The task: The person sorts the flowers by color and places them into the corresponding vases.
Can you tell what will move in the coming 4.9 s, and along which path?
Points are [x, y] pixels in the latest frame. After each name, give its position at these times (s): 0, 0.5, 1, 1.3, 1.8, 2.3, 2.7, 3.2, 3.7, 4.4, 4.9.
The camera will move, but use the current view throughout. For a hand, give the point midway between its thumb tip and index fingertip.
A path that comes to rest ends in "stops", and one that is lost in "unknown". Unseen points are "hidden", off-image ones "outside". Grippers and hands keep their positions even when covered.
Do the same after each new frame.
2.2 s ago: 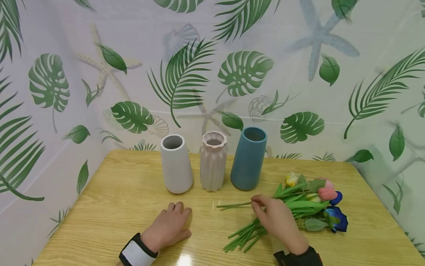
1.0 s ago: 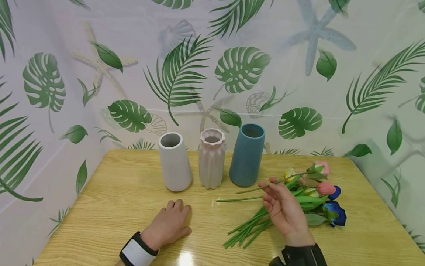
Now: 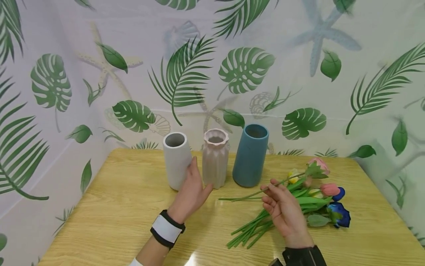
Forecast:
pink rose: [317, 168] [324, 160] [340, 150] [361, 153] [359, 257] [347, 248] [335, 240] [313, 225] [280, 136] [224, 104] [224, 104]
right hand: [271, 178] [266, 180] [265, 184] [266, 183] [266, 186] [254, 181] [248, 174] [238, 153] [228, 139] [227, 154] [230, 161]

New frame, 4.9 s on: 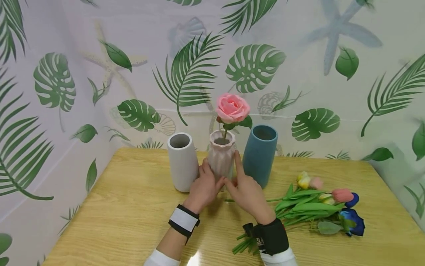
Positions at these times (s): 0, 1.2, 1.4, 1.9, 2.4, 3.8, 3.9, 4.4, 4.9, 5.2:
pink tulip: [343, 196] [343, 196] [343, 196] [343, 196] [343, 196] [344, 199] [343, 198] [342, 194] [332, 191] [344, 193]
right hand: [236, 163] [237, 186] [239, 191] [250, 199] [261, 210] [269, 198] [269, 196] [270, 173] [278, 171] [275, 168]

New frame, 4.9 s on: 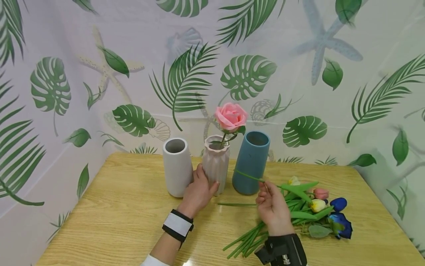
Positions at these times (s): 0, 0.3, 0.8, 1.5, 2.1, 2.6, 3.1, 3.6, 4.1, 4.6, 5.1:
pink tulip: [321, 194] [332, 194] [320, 194] [319, 195] [315, 193] [356, 195] [379, 252] [362, 241] [329, 142] [231, 99] [231, 99]
right hand: [271, 175] [267, 172] [264, 178] [263, 175] [266, 175] [271, 173] [263, 174] [255, 162] [242, 141] [230, 146] [232, 167]

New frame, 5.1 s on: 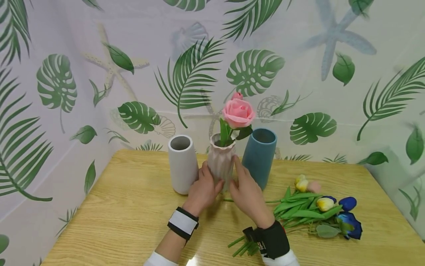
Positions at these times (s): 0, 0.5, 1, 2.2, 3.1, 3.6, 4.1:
pale peach tulip: [314, 187] [314, 187] [315, 188] [322, 191] [326, 197] [342, 229] [329, 222]
right hand: [237, 165] [248, 189] [253, 198] [273, 182] [265, 173] [270, 172] [251, 160]

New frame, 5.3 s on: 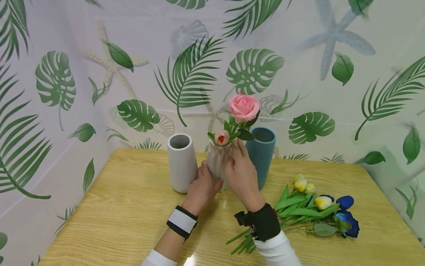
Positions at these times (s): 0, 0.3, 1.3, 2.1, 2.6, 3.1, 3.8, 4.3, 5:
yellow and white tulip: [323, 202] [323, 202] [323, 202] [323, 203] [322, 203] [322, 203] [317, 199] [312, 191] [319, 222]
left hand: [220, 168] [220, 168] [220, 167] [220, 167] [221, 168] [221, 168] [219, 170] [205, 182] [186, 160]
right hand: [235, 147] [237, 157] [255, 197] [263, 216] [257, 194] [267, 174] [275, 177] [263, 176] [239, 182]

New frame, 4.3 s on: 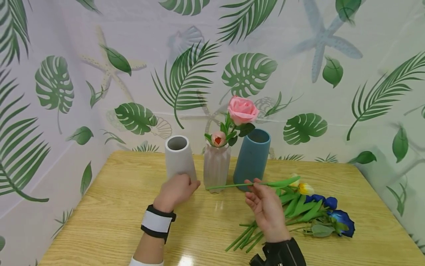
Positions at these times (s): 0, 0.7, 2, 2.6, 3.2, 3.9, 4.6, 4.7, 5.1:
yellow and white tulip: [305, 189] [312, 218] [232, 143] [185, 125] stops
left hand: [202, 183] [183, 161] stops
right hand: [258, 176] [235, 182] [195, 133] [195, 148] [198, 167] [212, 187] [252, 207] [257, 212] [259, 212]

